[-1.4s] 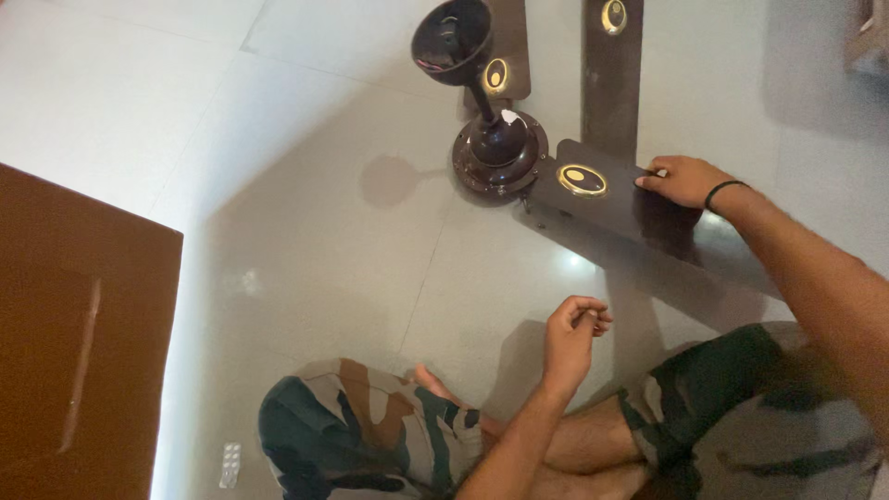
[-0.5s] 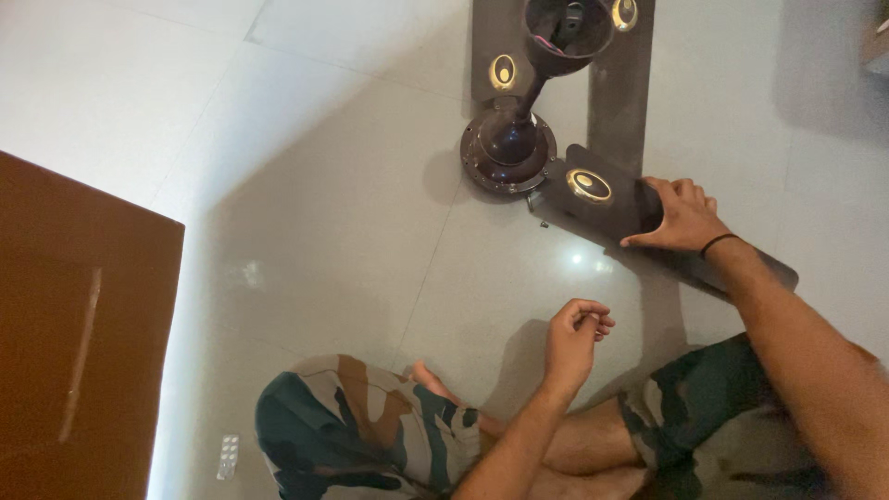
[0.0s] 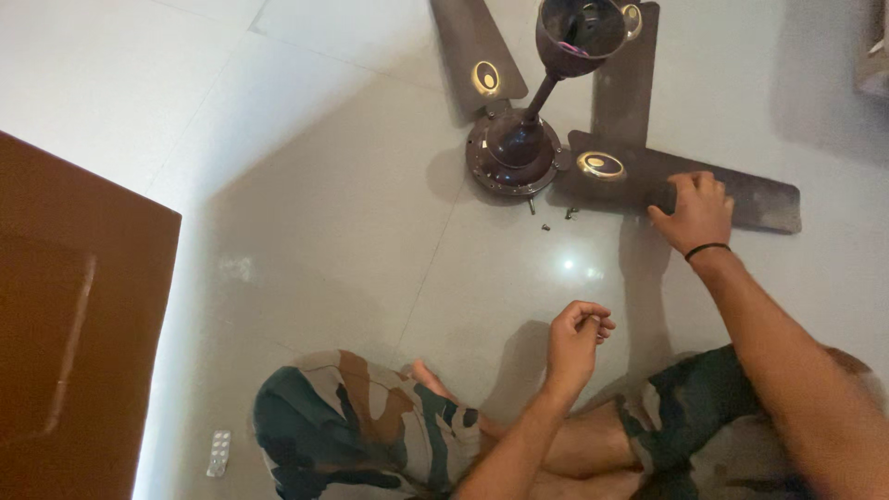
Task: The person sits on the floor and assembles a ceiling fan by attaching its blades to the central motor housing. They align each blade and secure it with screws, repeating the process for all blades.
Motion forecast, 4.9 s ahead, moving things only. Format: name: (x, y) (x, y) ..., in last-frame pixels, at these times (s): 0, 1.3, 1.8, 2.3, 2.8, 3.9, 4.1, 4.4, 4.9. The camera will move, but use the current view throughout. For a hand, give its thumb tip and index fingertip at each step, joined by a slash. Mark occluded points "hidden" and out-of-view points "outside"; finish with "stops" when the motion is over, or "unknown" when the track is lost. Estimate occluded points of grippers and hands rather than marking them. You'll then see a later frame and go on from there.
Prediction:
brown ceiling fan motor with downrod and two blades: (513, 153) (497, 189) (498, 234) (509, 283) (529, 297) (518, 290) (517, 292) (512, 283) (509, 275)
small screwdriver: hidden hidden hidden hidden hidden (573, 299) (574, 299) (572, 289) (564, 263)
left hand: (596, 314)/(608, 314) (593, 312)/(605, 311) (593, 315)/(604, 312) (593, 328)/(603, 328) (501, 310)/(497, 308) (479, 318)/(473, 266) (479, 317)/(472, 265) (476, 321)/(471, 282) (479, 325)/(463, 275)
right hand: (650, 212)/(671, 179) (499, 114)/(521, 150) (489, 185)/(513, 208) (498, 259)/(495, 261) (522, 269)/(509, 254) (557, 304)/(557, 292) (552, 302)/(551, 294) (554, 294)/(554, 280) (549, 270)/(548, 250)

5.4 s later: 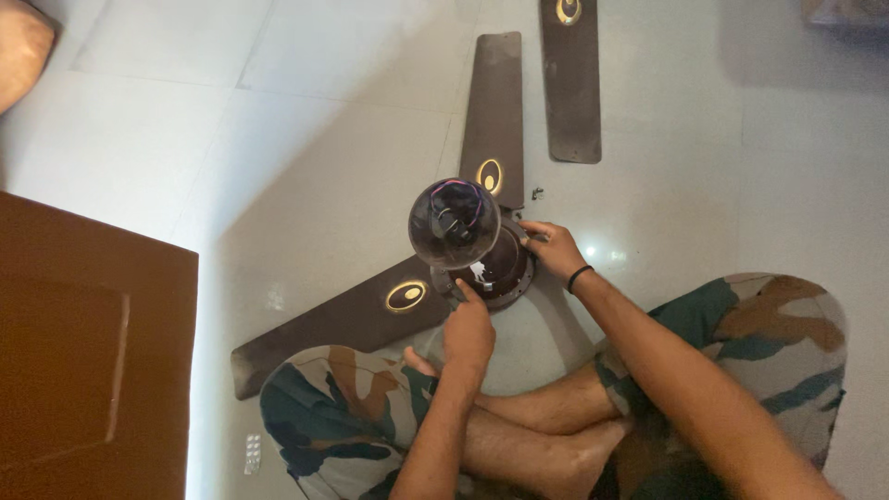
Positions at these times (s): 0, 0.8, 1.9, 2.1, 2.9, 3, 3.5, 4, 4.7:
brown fan blade with gold oval emblem: (571, 76) (571, 76) (571, 76) (571, 76) (560, 67) (561, 64) (612, 128) (670, 197) (703, 235)
left hand: (477, 321)/(453, 279) (477, 304)/(447, 271) (509, 304)/(515, 297) (509, 301)/(516, 294) (519, 295)/(517, 293) (517, 296)/(516, 294) (519, 299)/(516, 299) (518, 300)/(515, 302) (515, 302)/(508, 297)
right hand: (524, 242)/(521, 224) (515, 238)/(510, 215) (536, 280)/(537, 276) (552, 233)/(555, 230) (544, 162)/(592, 132) (547, 161)/(590, 130) (617, 224)/(655, 212) (639, 214)/(689, 174) (676, 263)/(687, 201)

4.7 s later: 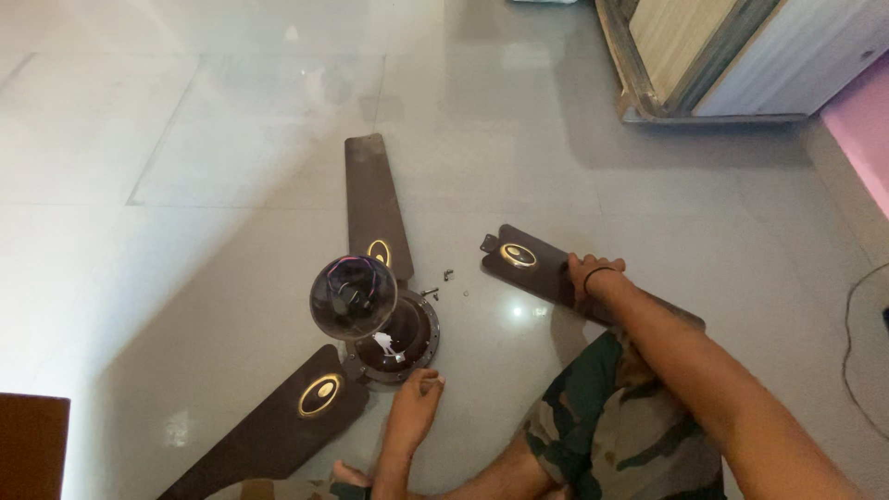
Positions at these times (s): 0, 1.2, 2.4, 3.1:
brown fan blade with gold oval emblem: (589, 289) (596, 297) (597, 305) (604, 308)
left hand: (440, 379)/(434, 375) (444, 380)/(436, 375) (453, 393)/(440, 385) (439, 384)/(425, 376)
right hand: (576, 315)/(573, 260) (547, 310)/(540, 253) (540, 318)/(526, 259) (435, 300)/(429, 292)

